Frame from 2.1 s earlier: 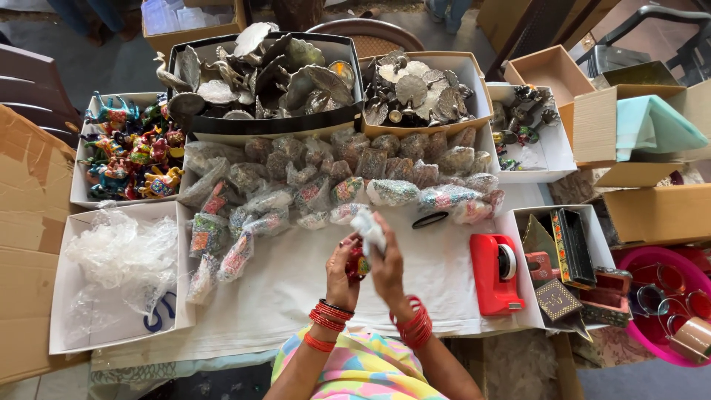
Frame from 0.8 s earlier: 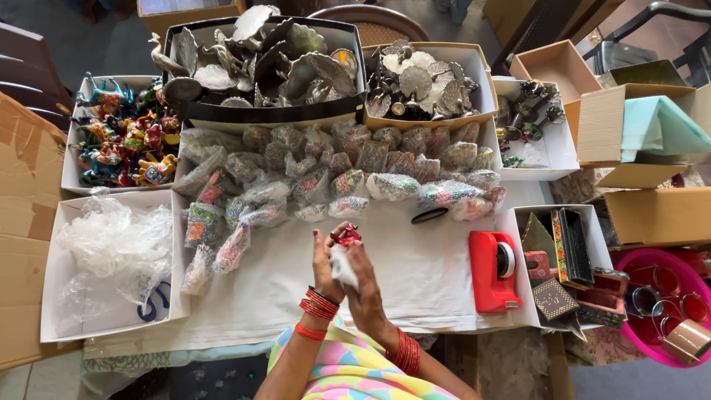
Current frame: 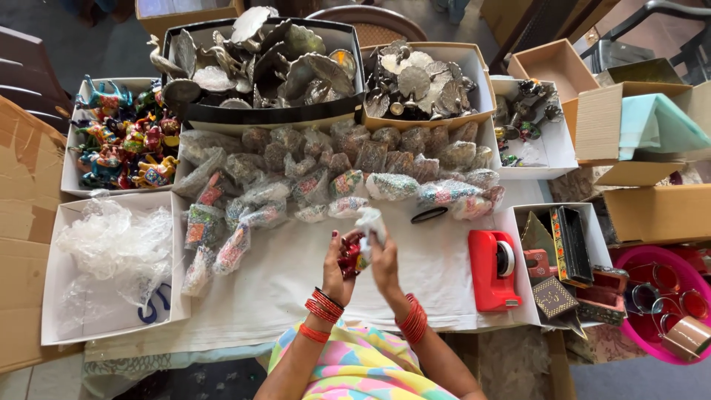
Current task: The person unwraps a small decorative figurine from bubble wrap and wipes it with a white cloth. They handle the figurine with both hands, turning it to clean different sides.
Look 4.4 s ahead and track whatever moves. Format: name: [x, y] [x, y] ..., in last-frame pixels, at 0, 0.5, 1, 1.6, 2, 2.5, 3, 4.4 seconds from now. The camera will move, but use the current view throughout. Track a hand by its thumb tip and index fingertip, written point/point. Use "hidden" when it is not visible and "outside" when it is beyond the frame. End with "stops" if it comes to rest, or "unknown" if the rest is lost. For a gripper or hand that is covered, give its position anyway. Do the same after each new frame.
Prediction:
red and green painted figurine: [352, 256] [349, 260] [345, 252] [353, 245] [350, 241] [352, 251] [359, 261] [340, 240]
white wiping cloth: [371, 227] [363, 241] [354, 254] [373, 243] [354, 265] [367, 249] [374, 231] [341, 262]
left hand: [332, 236]/[356, 231] [329, 237]/[357, 236] [334, 238]/[349, 231] [357, 244]/[354, 231] [341, 238]/[332, 228] [340, 241]/[346, 235] [348, 243]/[357, 235] [328, 246]/[349, 240]
right hand: [367, 240]/[375, 216] [364, 251]/[365, 226] [352, 262]/[359, 235] [373, 252]/[379, 231] [358, 270]/[370, 242] [368, 257]/[373, 235] [377, 239]/[373, 226] [351, 280]/[350, 252]

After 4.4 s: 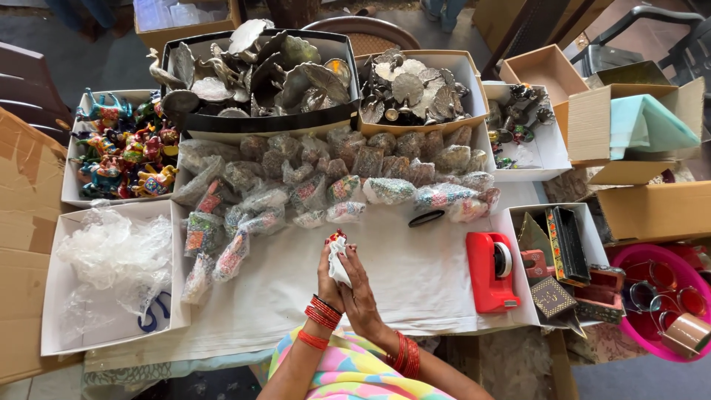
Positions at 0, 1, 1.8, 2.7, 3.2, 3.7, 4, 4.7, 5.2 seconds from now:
red and green painted figurine: [337, 240] [351, 255] [342, 242] [352, 270] [347, 256] [342, 240] [357, 258] [356, 255] [355, 252]
white wiping cloth: [338, 262] [360, 230] [339, 263] [350, 240] [347, 253] [338, 260] [368, 227] [353, 243] [367, 236]
left hand: [325, 247]/[346, 241] [338, 245]/[351, 236] [318, 243]/[345, 236] [331, 248]/[358, 248] [322, 241]/[356, 233] [327, 239]/[351, 231] [345, 244]/[356, 239] [342, 242]/[347, 234] [370, 250]/[363, 238]
right hand: [347, 279]/[346, 251] [363, 243]/[364, 226] [340, 277]/[338, 251] [351, 242]/[353, 218] [351, 260]/[351, 228] [342, 271]/[345, 242] [372, 233]/[364, 238] [356, 254]/[359, 236] [379, 234]/[369, 231]

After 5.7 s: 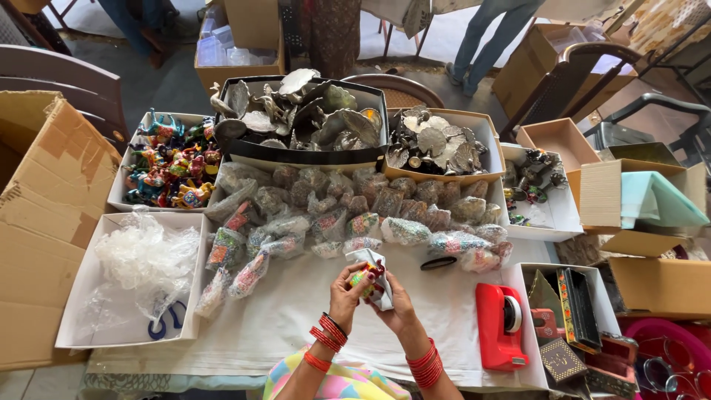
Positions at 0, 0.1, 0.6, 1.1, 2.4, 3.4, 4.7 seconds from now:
red and green painted figurine: [364, 280] [362, 277] [347, 267] [355, 297] [353, 267] [357, 288] [355, 294]
white wiping cloth: [377, 280] [374, 283] [345, 288] [361, 268] [356, 281] [362, 267] [359, 271]
left hand: [370, 277]/[368, 265] [361, 271]/[363, 260] [335, 273]/[349, 261] [352, 274]/[361, 270] [341, 267]/[357, 265] [352, 267]/[365, 262] [349, 273]/[365, 268]
right hand: [389, 270]/[375, 269] [384, 273]/[371, 271] [350, 306]/[358, 279] [367, 282]/[372, 263] [363, 297]/[368, 274] [367, 278]/[372, 256] [363, 283]/[366, 261]

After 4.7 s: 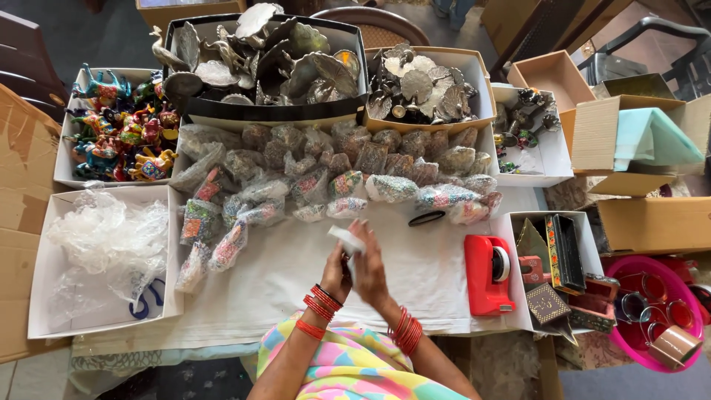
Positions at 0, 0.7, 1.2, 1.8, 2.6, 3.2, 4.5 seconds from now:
red and green painted figurine: [345, 262] [352, 256] [337, 248] [339, 247] [363, 255] [360, 263] [356, 266]
white wiping cloth: [348, 242] [363, 220] [344, 244] [351, 248] [361, 229] [362, 222] [361, 240]
left hand: [338, 241]/[354, 235] [338, 236]/[363, 234] [328, 237]/[338, 231] [329, 239]/[335, 235] [355, 245]/[357, 238] [352, 251]/[357, 243] [350, 252]/[359, 240]
right hand: [353, 254]/[354, 231] [371, 232]/[365, 217] [346, 259]/[346, 236] [349, 262]/[361, 236] [378, 232]/[362, 231] [380, 228]/[365, 224] [375, 238]/[365, 223]

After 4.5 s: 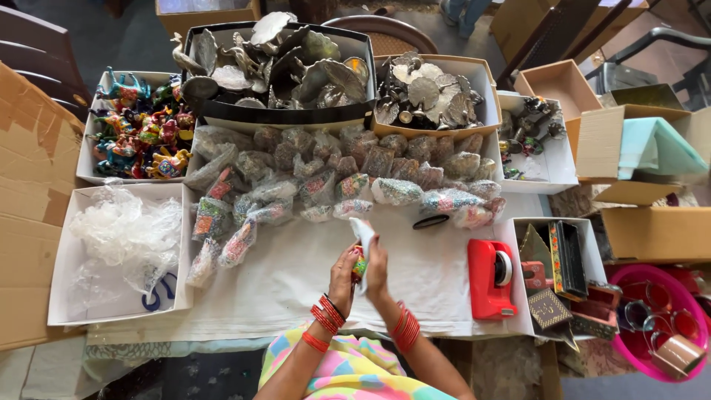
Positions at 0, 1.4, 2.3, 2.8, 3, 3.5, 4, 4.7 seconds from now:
red and green painted figurine: [358, 267] [362, 269] hidden hidden [366, 266] [330, 246] [330, 246] hidden
white wiping cloth: [363, 242] [372, 246] [364, 241] [356, 237] [368, 254] [378, 251] [352, 212] [310, 239]
left hand: [353, 253]/[362, 242] [356, 253]/[369, 245] [356, 258]/[367, 247] [353, 246]/[367, 238] [364, 248]/[374, 248] [322, 227]/[345, 226] [319, 230]/[340, 227] [314, 242]/[335, 238]
right hand: [376, 240]/[368, 225] [381, 231]/[376, 220] [367, 261]/[361, 241] [356, 252]/[350, 235] [375, 222]/[364, 212] [401, 235]/[380, 231] [354, 250]/[355, 228] [309, 275]/[303, 254]

